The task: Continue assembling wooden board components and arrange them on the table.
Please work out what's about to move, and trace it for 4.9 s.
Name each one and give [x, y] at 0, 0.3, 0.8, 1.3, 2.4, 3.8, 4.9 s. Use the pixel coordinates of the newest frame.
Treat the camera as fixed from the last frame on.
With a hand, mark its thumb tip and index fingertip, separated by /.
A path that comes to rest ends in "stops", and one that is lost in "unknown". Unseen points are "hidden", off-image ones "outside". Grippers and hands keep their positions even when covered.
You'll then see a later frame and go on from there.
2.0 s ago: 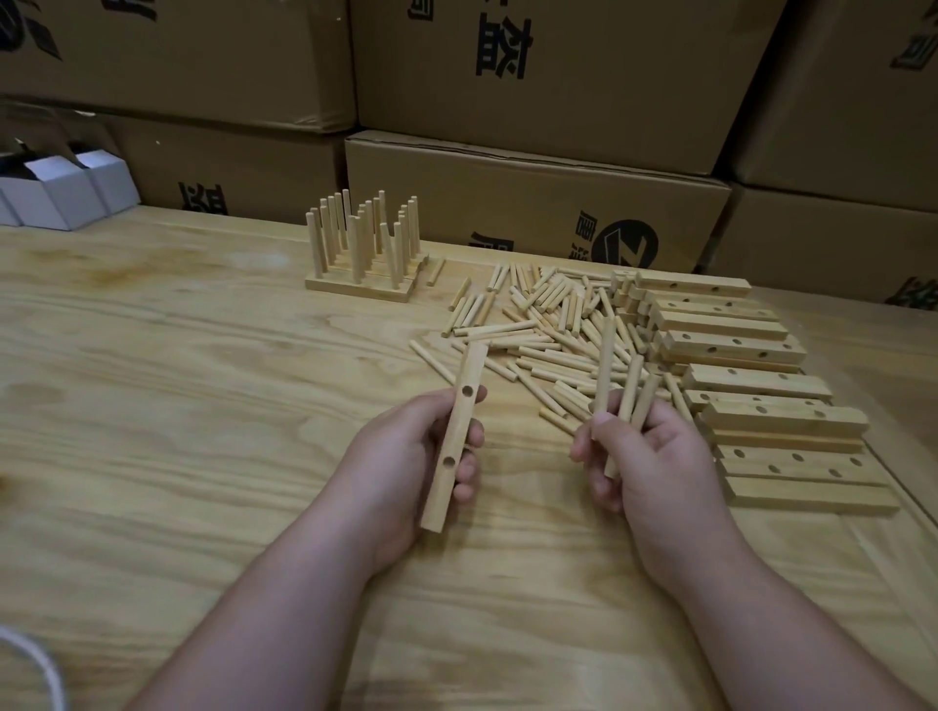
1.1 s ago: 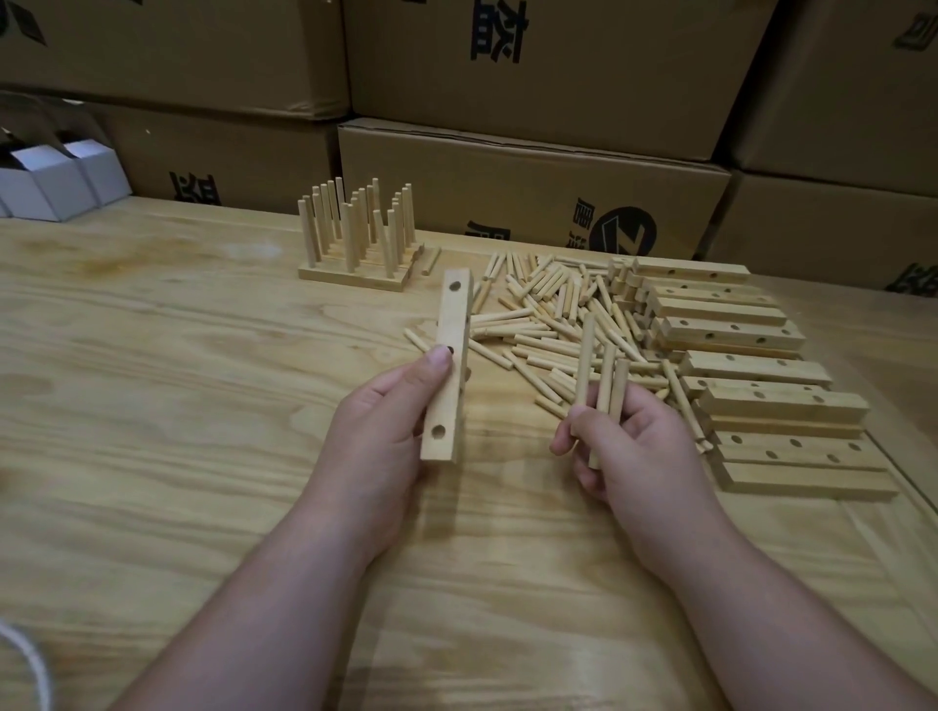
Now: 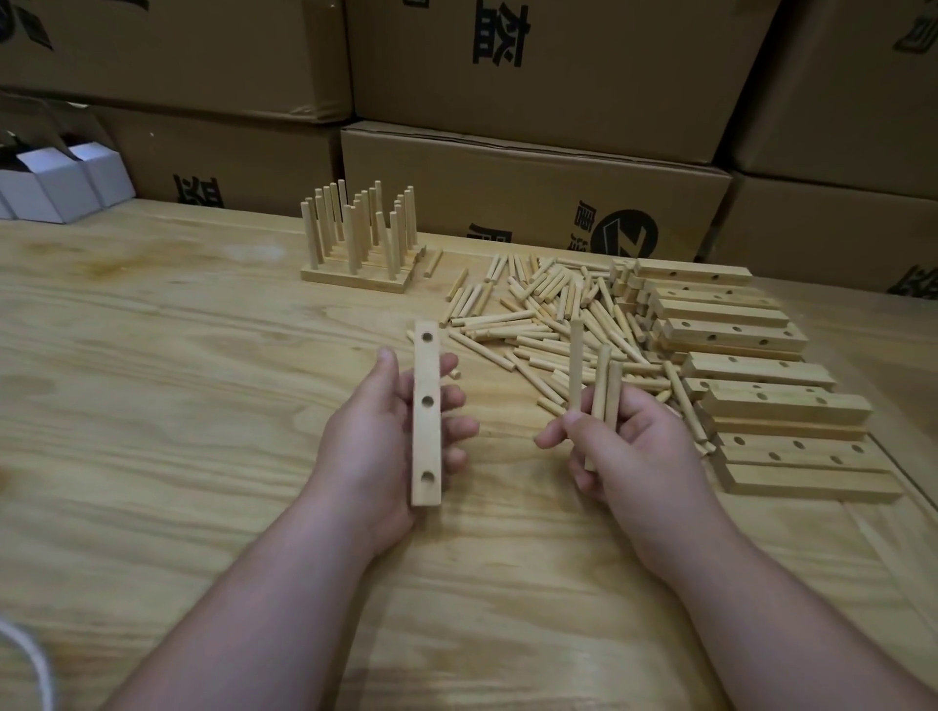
wooden bar with holes: [427, 415] [445, 446] [448, 467] [452, 471] [432, 413] [453, 417] [462, 404]
wooden dowel: [576, 369] [519, 396] [530, 391] [535, 399] [495, 321] [533, 349] [547, 358]
wooden dowel: [599, 396] [581, 392] [594, 380] [600, 379] [570, 377] [515, 429] [514, 426]
wooden dowel: [613, 402] [597, 407] [614, 402] [622, 406] [540, 413] [539, 447] [573, 429]
left hand: [396, 345]/[466, 358] [446, 367]/[481, 388] [478, 373]/[485, 390] [489, 384]/[498, 380] [434, 372]/[472, 352] [455, 376]/[470, 354] [471, 378]/[478, 362]
right hand: [564, 414]/[568, 407] [553, 414]/[550, 402] [563, 405]/[561, 395] [575, 404]/[568, 423] [541, 409]/[544, 427] [502, 460]/[518, 435] [528, 422]/[544, 461]

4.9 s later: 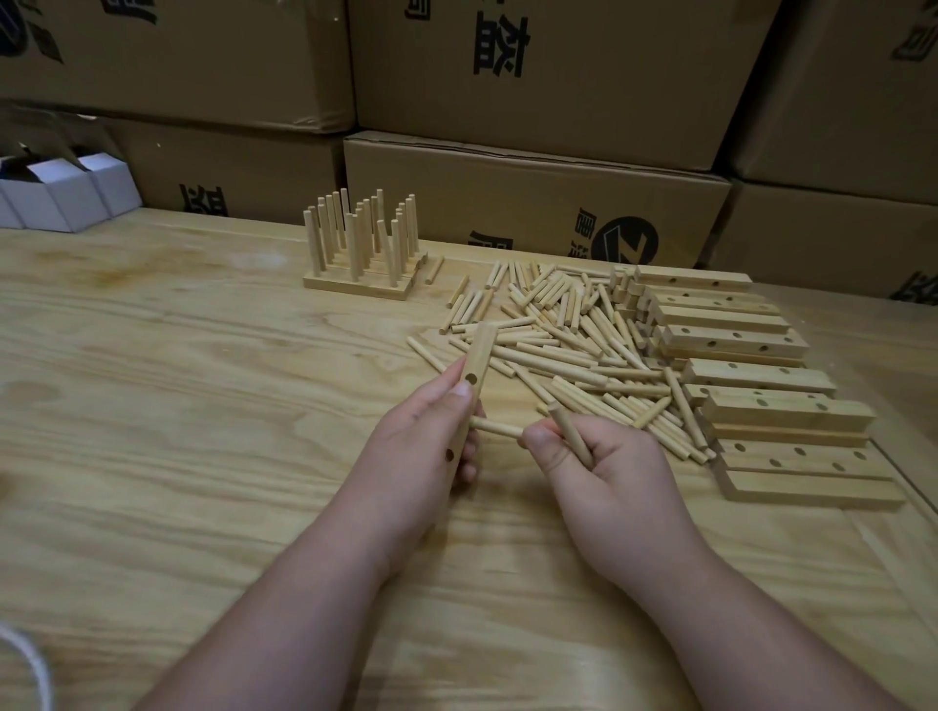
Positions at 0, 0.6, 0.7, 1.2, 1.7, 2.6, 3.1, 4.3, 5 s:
wooden bar with holes: [462, 410] [453, 385] [455, 383] [465, 394] [469, 394] [444, 372] [460, 373] [337, 298] [347, 298]
wooden dowel: [545, 365] [526, 332] [527, 333] [543, 349] [549, 353] [515, 294] [544, 313] [284, 241] [305, 253]
wooden dowel: [513, 432] [515, 406] [518, 408] [531, 415] [535, 418] [519, 365] [534, 386] [335, 248] [346, 258]
wooden dowel: [572, 435] [580, 421] [583, 420] [598, 416] [600, 422] [510, 460] [505, 465] [394, 261] [393, 266]
left hand: [470, 385]/[477, 369] [455, 382]/[477, 407] [456, 382]/[472, 410] [473, 393]/[485, 423] [474, 396]/[484, 422] [437, 358]/[477, 351] [452, 363]/[498, 362] [389, 350]/[427, 357] [427, 356]/[460, 329]
right hand: [526, 429]/[543, 468] [537, 419]/[533, 412] [538, 420]/[534, 415] [555, 425]/[552, 420] [555, 430]/[551, 426] [502, 465]/[485, 455] [505, 465]/[476, 477] [396, 311]/[402, 313] [389, 302]/[402, 311]

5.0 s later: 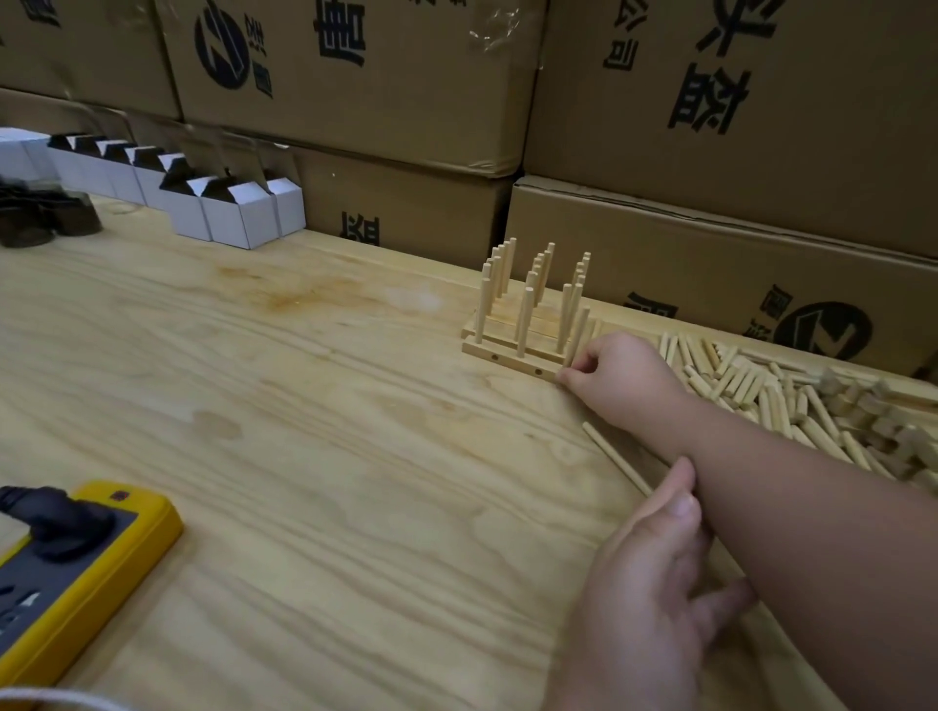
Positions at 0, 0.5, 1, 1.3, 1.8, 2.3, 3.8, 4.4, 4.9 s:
wooden bar with holes: outside outside outside outside outside outside outside [840, 661] [839, 690]
wooden dowel: hidden hidden hidden hidden [907, 653] [907, 653] [907, 653] [907, 653] [908, 689]
left hand: [731, 527]/[713, 459] [730, 548]/[730, 469] [705, 522]/[748, 484] [688, 509]/[770, 508] [669, 509]/[732, 517] [683, 515]/[743, 524] [867, 624]/[805, 620] [704, 533]/[737, 521] [713, 538]/[710, 491]
right hand: [559, 373]/[574, 386] [562, 363]/[578, 380] [567, 354]/[578, 372] [637, 357]/[647, 387] outside outside [864, 702]/[858, 645] [881, 649]/[849, 577] [863, 654]/[856, 636]

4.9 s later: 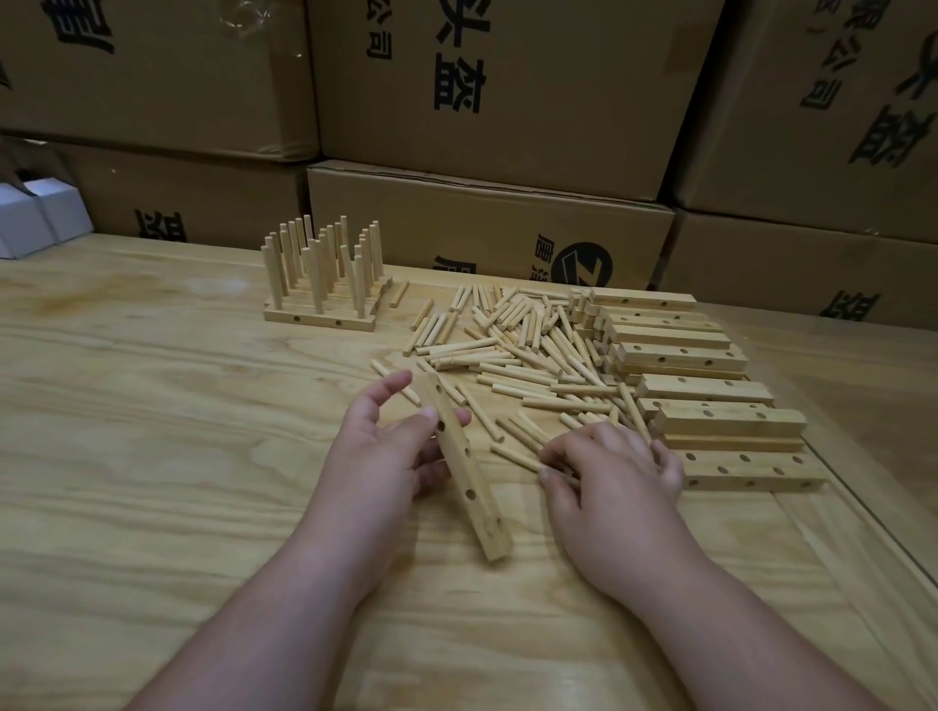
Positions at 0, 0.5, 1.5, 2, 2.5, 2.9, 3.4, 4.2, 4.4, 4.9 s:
wooden bar with holes: [462, 465] [458, 473] [450, 481] [433, 490] [439, 496] [442, 492] [450, 495] [452, 484] [461, 472] [430, 445]
wooden dowel: hidden [539, 445] [540, 454] [529, 428] [526, 431] [528, 434] [531, 431] [531, 421] [548, 405] [495, 350]
wooden dowel: hidden hidden [569, 462] [565, 458] [560, 453] [545, 458] [538, 446] [543, 432] [584, 430] [491, 446]
wooden dowel: hidden hidden hidden [584, 450] [585, 476] [585, 485] [592, 483] [595, 473] [616, 462] [578, 491]
wooden dowel: [522, 460] [535, 458] [495, 480] stops
left hand: [427, 407]/[421, 374] [430, 405]/[441, 393] [432, 407]/[445, 393] [437, 413]/[454, 385] [453, 418]/[471, 394] [468, 419]/[482, 392] [477, 417]/[489, 380] [473, 411]/[480, 375] [462, 410]/[487, 439] [409, 385]/[453, 400]
right hand: [542, 465]/[541, 456] [553, 458]/[559, 434] [553, 453]/[565, 447] [552, 440]/[539, 424] [538, 444]/[529, 425] [537, 446]/[531, 429] [548, 439]/[535, 428] [554, 429]/[541, 417] [560, 422]/[574, 382] [518, 458]/[507, 435]

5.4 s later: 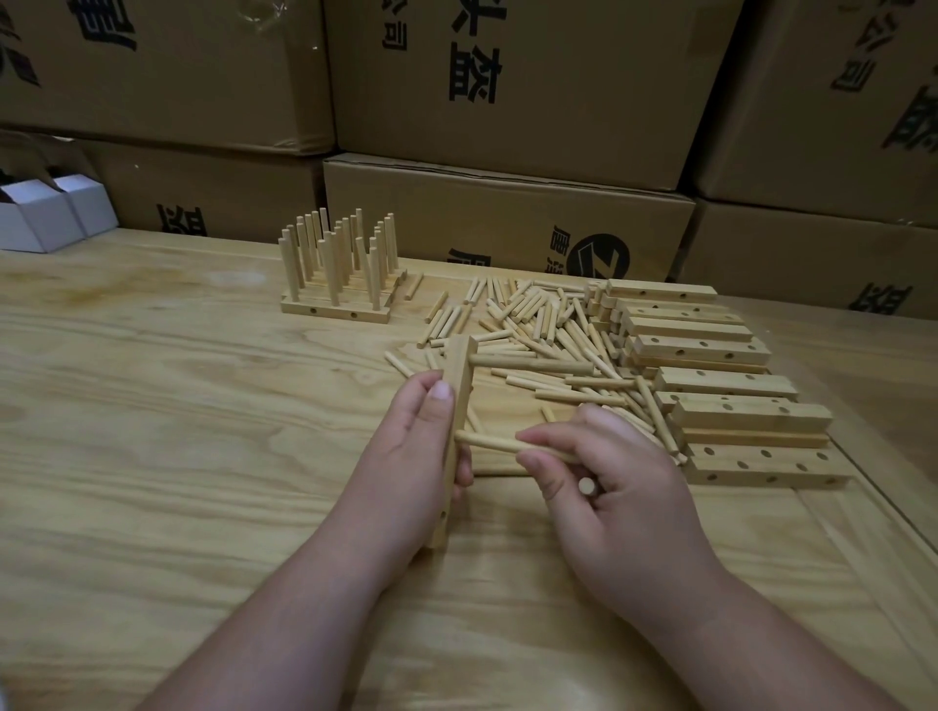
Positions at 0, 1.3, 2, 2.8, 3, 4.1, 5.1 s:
wooden bar with holes: [450, 440] [437, 401] [435, 403] [428, 382] [438, 387] [311, 319] [312, 315]
wooden dowel: [531, 364] [480, 303] [491, 311] [413, 274] [422, 280] [252, 281] [265, 273]
wooden dowel: [516, 446] [494, 372] [497, 382] [473, 323] [482, 332] [298, 279] [311, 278]
wooden dowel: [588, 485] [523, 453] [508, 466] [534, 376] [547, 385] [354, 281] [361, 283]
left hand: [438, 379]/[467, 373] [407, 367]/[472, 405] [400, 367]/[469, 408] [448, 371]/[443, 364] [459, 383]/[452, 371] [423, 370]/[447, 355] [408, 362]/[409, 350]
right hand: [528, 448]/[521, 433] [547, 433]/[521, 435] [537, 446]/[523, 486] [536, 443]/[547, 423] [513, 463]/[519, 428] [365, 315]/[370, 319] [375, 313]/[369, 325]

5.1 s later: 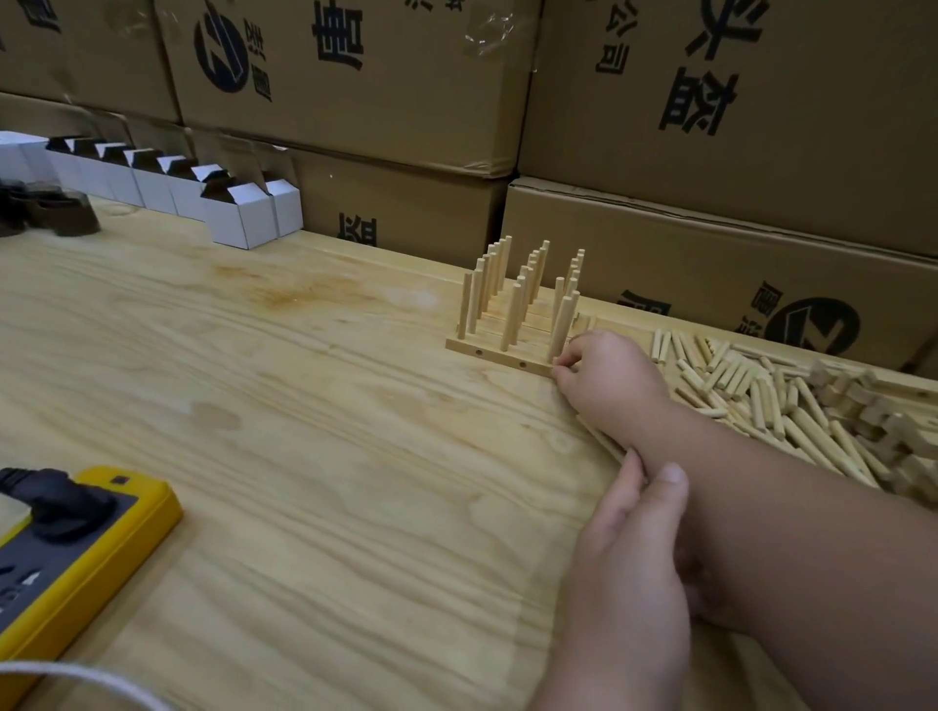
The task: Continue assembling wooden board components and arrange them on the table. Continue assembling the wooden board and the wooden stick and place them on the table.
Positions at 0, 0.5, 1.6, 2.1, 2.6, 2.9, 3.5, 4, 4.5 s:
wooden dowel: [797, 642] [797, 642] [797, 642] [797, 642] [797, 642] [797, 642] [797, 642] [839, 592] [884, 580]
wooden bar with holes: hidden hidden outside outside outside outside [836, 638] [795, 639] [808, 639]
left hand: [703, 480]/[656, 439] [692, 483]/[755, 508] [730, 523]/[809, 551] [733, 525]/[805, 551] [745, 533]/[807, 551] [886, 645]/[835, 573] [718, 500]/[752, 529] [714, 501]/[745, 539] [723, 509]/[739, 515]
right hand: [565, 363]/[555, 375] [696, 402]/[690, 410] outside outside outside [935, 682]/outside [817, 674]/[794, 586] [886, 629]/[886, 622] [905, 627]/[927, 641]

